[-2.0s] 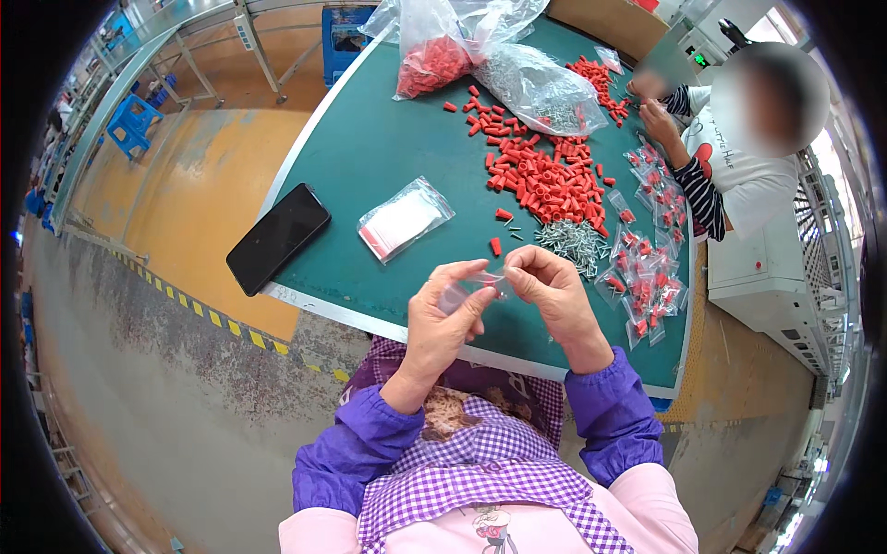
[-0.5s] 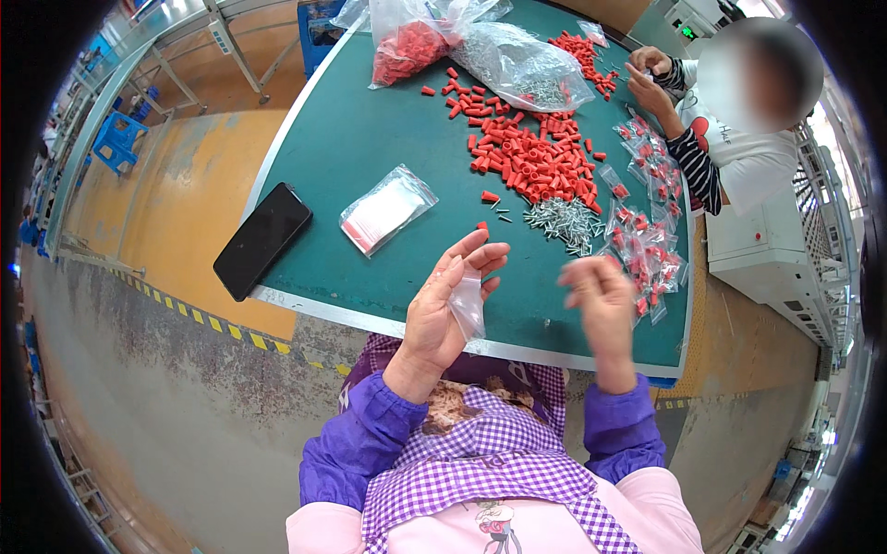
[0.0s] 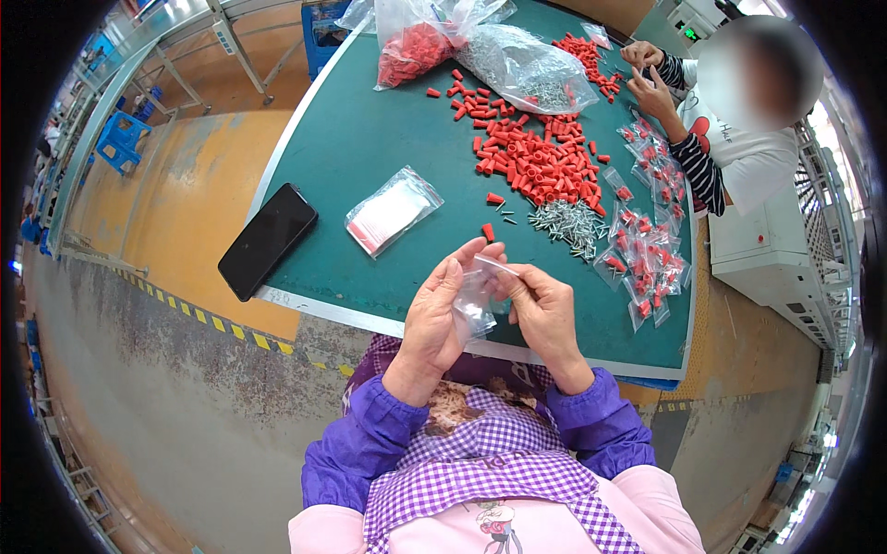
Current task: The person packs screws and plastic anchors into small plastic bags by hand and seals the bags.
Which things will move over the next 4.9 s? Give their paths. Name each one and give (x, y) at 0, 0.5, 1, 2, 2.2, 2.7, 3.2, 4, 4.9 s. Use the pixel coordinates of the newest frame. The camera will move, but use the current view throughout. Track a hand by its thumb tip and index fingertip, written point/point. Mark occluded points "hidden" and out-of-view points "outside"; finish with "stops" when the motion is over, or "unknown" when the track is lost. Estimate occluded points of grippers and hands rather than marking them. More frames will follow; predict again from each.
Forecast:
small clear zip bag: (488, 274) (496, 312) (474, 300) (470, 297) (473, 291) (472, 282) (469, 285) (474, 288) (466, 283)
bunch of empty clear bags: (471, 307) (461, 303) (444, 296) stops
small silver screws: (507, 217) (507, 217) (507, 217) (505, 210) (504, 209) (486, 260) (476, 282) hidden hidden
left hand: (453, 258)/(480, 240) (491, 288)/(500, 282) (478, 281)/(476, 285) (487, 290)/(471, 293) (487, 287)/(480, 283) (487, 279)/(480, 278) (484, 286)/(482, 269) (487, 288)/(482, 276) (481, 280)/(472, 266)
right hand: (502, 275)/(495, 280) (502, 292)/(500, 300) (520, 223)/(510, 201) (513, 209)/(512, 207) (518, 210)/(518, 207) (495, 264)/(496, 253) (489, 291)/(490, 274) (567, 236)/(563, 225) (491, 234)/(492, 215)

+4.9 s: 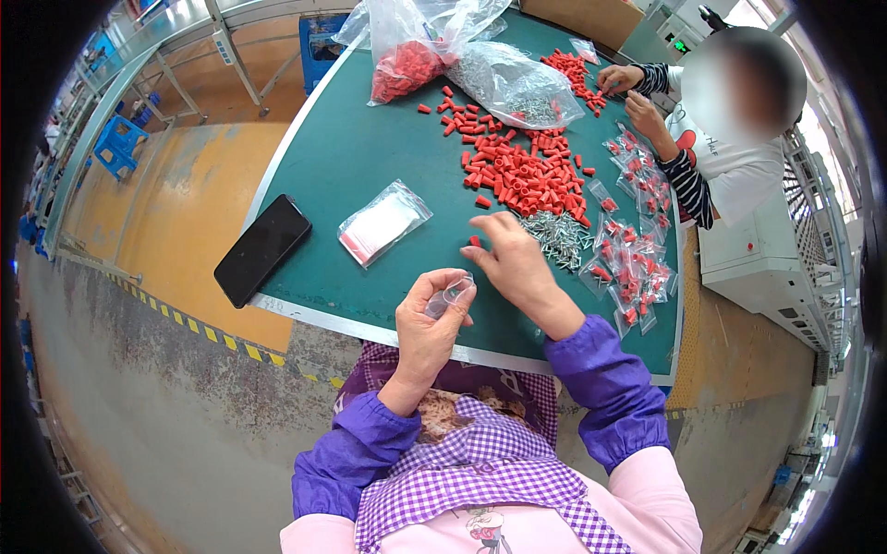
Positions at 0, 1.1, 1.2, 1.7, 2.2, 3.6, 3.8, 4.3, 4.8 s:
small clear zip bag: (456, 292) (437, 280) (436, 281) (442, 280) (468, 290) hidden hidden hidden hidden
small clear zip bag: hidden hidden hidden hidden hidden (460, 307) (465, 299) (478, 325) (474, 293)
bunch of empty clear bags: (437, 305) (425, 286) (424, 288) (422, 289) (419, 292) (456, 312) (456, 323) (462, 336) (463, 335)
red plastic anchor: (475, 242) (441, 272) (440, 273) (458, 284) (475, 294) hidden hidden hidden hidden
red plastic anchor: (482, 202) (456, 276) (451, 281) (465, 290) (478, 298) hidden hidden hidden hidden
left hand: (470, 289)/(462, 275) (459, 269)/(448, 254) (459, 272)/(448, 255) (455, 277)/(449, 268) (456, 281)/(458, 277) (449, 269)/(472, 249) (445, 272)/(471, 253) (470, 291)/(480, 285) (458, 281)/(480, 273)
right hand: (480, 245)/(482, 227) (455, 259)/(447, 250) (453, 266)/(446, 255) (465, 268)/(466, 255) (484, 272)/(480, 271) (481, 302)/(482, 303) (482, 304)/(486, 297) (501, 300)/(505, 294) (489, 287)/(479, 291)

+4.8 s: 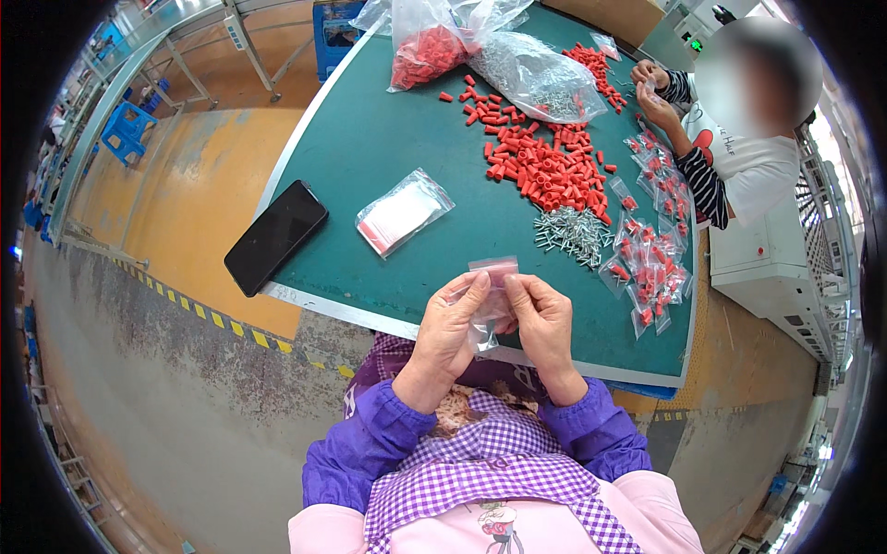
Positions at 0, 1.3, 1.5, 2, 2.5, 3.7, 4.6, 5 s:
small clear zip bag: (493, 287) (503, 314) (502, 314) (506, 309) (488, 295) (478, 279) (478, 261) (481, 262)
bunch of empty clear bags: (481, 330) hidden hidden hidden (466, 301) (460, 294) (463, 274) (462, 278)
left hand: (478, 275)/(500, 267) (503, 293)/(507, 293) (500, 290)/(498, 295) (493, 296)/(496, 292) (503, 295)/(486, 292) (492, 284)/(487, 270) (492, 261)/(486, 251) (495, 271)/(484, 237)
right hand: (509, 282)/(498, 285) (532, 283)/(533, 283) (558, 258)/(557, 242) (551, 243)/(549, 241) (539, 254)/(539, 248) (516, 173)/(513, 159) (498, 254)/(487, 238) (518, 214)/(516, 200)

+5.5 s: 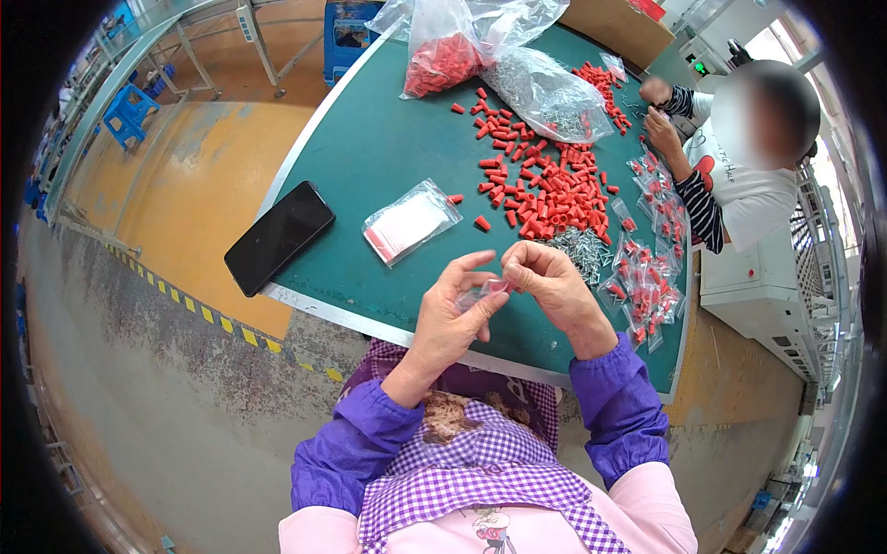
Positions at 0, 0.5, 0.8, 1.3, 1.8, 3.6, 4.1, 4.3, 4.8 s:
small clear zip bag: (492, 288) (505, 288) (504, 287) (519, 308) hidden hidden hidden hidden hidden
small clear zip bag: hidden hidden hidden hidden hidden (494, 319) (488, 307) (494, 303) (507, 291)
bunch of empty clear bags: (467, 299) (452, 290) (458, 297) (482, 306) (488, 319) hidden hidden (470, 312) (486, 298)
pair of red plastic anchors: (496, 287) (503, 299) (509, 306) (517, 317) hidden hidden hidden hidden hidden
small silver screws: hidden hidden hidden hidden hidden hidden (542, 243) (555, 238) (565, 243)
left hand: (504, 297)/(493, 251) (490, 284)/(489, 282) (493, 287)/(492, 284) (512, 299)/(515, 297) (473, 267)/(498, 249) (501, 309)/(498, 304) (503, 311)/(488, 308) (510, 310)/(498, 303) (523, 297)/(514, 286)
right hand: (511, 266)/(510, 275) (518, 260)/(521, 270) (517, 269)/(521, 275) (533, 288)/(542, 295) (555, 291)/(550, 296) (557, 255)/(553, 245) (550, 249)/(552, 241) (556, 245)/(557, 241) (568, 248)/(565, 245)

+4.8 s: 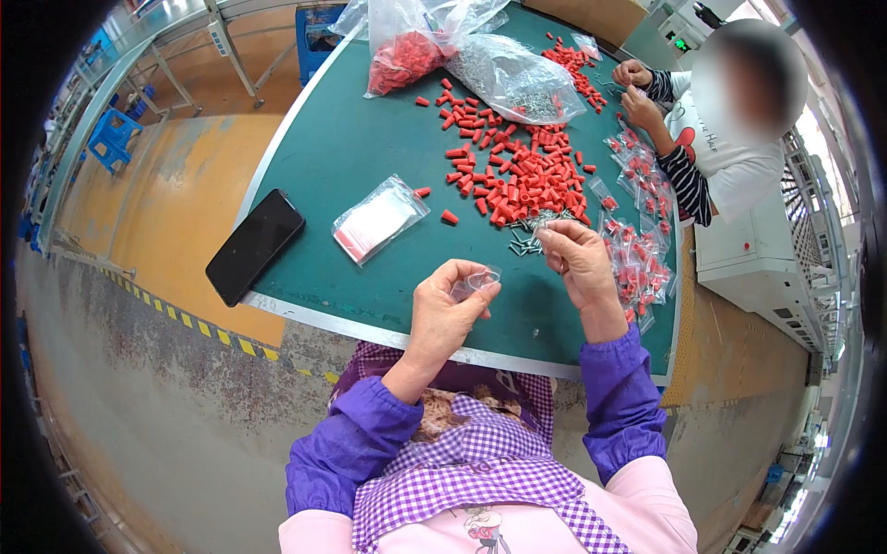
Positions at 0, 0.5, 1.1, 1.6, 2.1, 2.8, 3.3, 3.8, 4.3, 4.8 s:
small clear zip bag: (481, 281) (484, 275) (454, 283) (422, 281) (422, 277) (435, 281) (459, 286) (465, 290) (551, 272) (590, 285)
bunch of empty clear bags: (460, 289) (451, 292) (438, 294) (415, 293) hidden hidden (417, 286) (432, 298) (447, 310) (457, 312)
red plastic anchor: (421, 193) (421, 193) (421, 193) (430, 218) (440, 249) (454, 274) (463, 291) (468, 297) (556, 280) hidden
red plastic anchor: (449, 217) (449, 217) (449, 217) (445, 236) (441, 257) (461, 279) (474, 294) (478, 297) (564, 283) hidden
small silver screws: (539, 227) (496, 265) hidden hidden hidden hidden hidden hidden hidden hidden
left hand: (497, 285)/(488, 275) (501, 273)/(492, 262) (473, 281)/(462, 263) (452, 277)/(439, 258) (451, 266)/(440, 252) (456, 272)/(458, 252) (456, 272)/(455, 260) (461, 271)/(461, 274) (448, 263)/(469, 253) (443, 258)/(477, 236)
right hand: (543, 232)/(540, 229) (510, 271)/(505, 259) (483, 229)/(484, 204) (429, 201)/(427, 188) (453, 247)/(449, 230) (480, 258)/(479, 250) (478, 266)/(476, 266) (479, 258)/(478, 266) (569, 252)/(568, 256) (476, 294)/(476, 299)

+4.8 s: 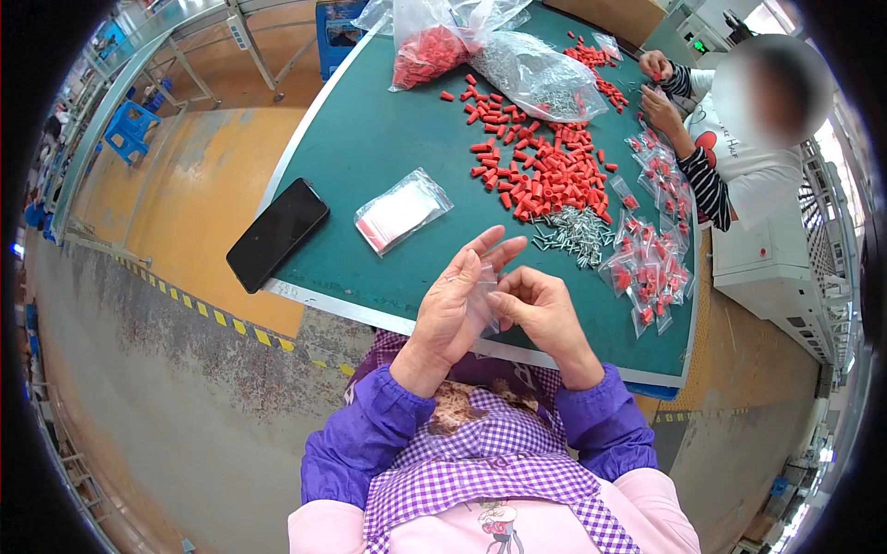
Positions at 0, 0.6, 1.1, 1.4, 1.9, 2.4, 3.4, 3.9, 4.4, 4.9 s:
small clear zip bag: (485, 295) (499, 299) (507, 309) (496, 303) (486, 290) (488, 280) (477, 270) (479, 262) (490, 266) (485, 276)
pair of red plastic anchors: hidden hidden hidden hidden hidden hidden hidden (536, 236) (490, 261) (489, 273)
left hand: (467, 250)/(500, 230) (490, 280)/(500, 276) (496, 286)/(501, 285) (499, 287)/(490, 295) (498, 291)/(489, 283) (497, 283)/(493, 267) (486, 276)/(481, 258) (488, 269)/(481, 251) (500, 272)/(493, 253) (497, 276)/(481, 255)
right hand: (498, 288)/(497, 293) (514, 290)/(516, 297) (527, 290)/(526, 294) (545, 255)/(552, 238) (547, 235)/(549, 234) (513, 268)/(512, 260) (523, 196)/(520, 193) (523, 223)/(518, 216) (497, 241)/(505, 229) (494, 278)/(494, 258)

